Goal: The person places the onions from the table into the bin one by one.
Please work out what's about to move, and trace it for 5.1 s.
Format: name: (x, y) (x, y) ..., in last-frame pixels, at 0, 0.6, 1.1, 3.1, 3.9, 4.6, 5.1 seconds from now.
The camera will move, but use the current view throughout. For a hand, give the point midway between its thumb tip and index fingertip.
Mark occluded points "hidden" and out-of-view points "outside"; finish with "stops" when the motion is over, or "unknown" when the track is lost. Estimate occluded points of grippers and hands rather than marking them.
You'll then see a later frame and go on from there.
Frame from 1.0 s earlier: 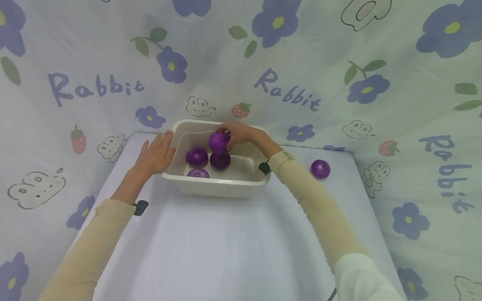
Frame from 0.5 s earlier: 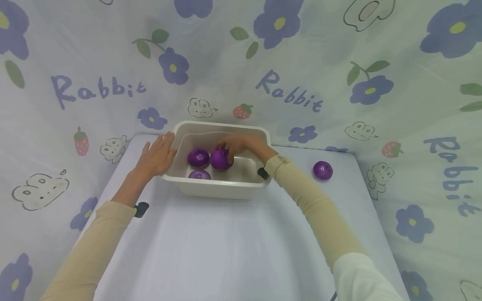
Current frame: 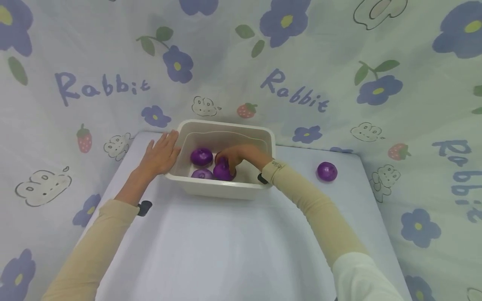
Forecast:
purple onion: (326, 171) (326, 171) (326, 171) (326, 171) (327, 170) (311, 139) (282, 128)
right hand: (216, 170) (216, 172) (218, 157) (323, 164) (324, 167) (305, 137) (277, 126)

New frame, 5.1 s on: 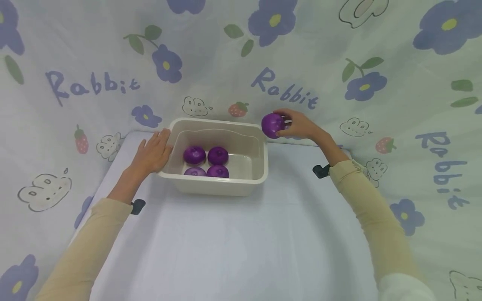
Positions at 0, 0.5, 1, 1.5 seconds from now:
purple onion: (273, 125) (249, 133) (244, 141) (242, 146)
right hand: (268, 124) (243, 131) (238, 140) (235, 145)

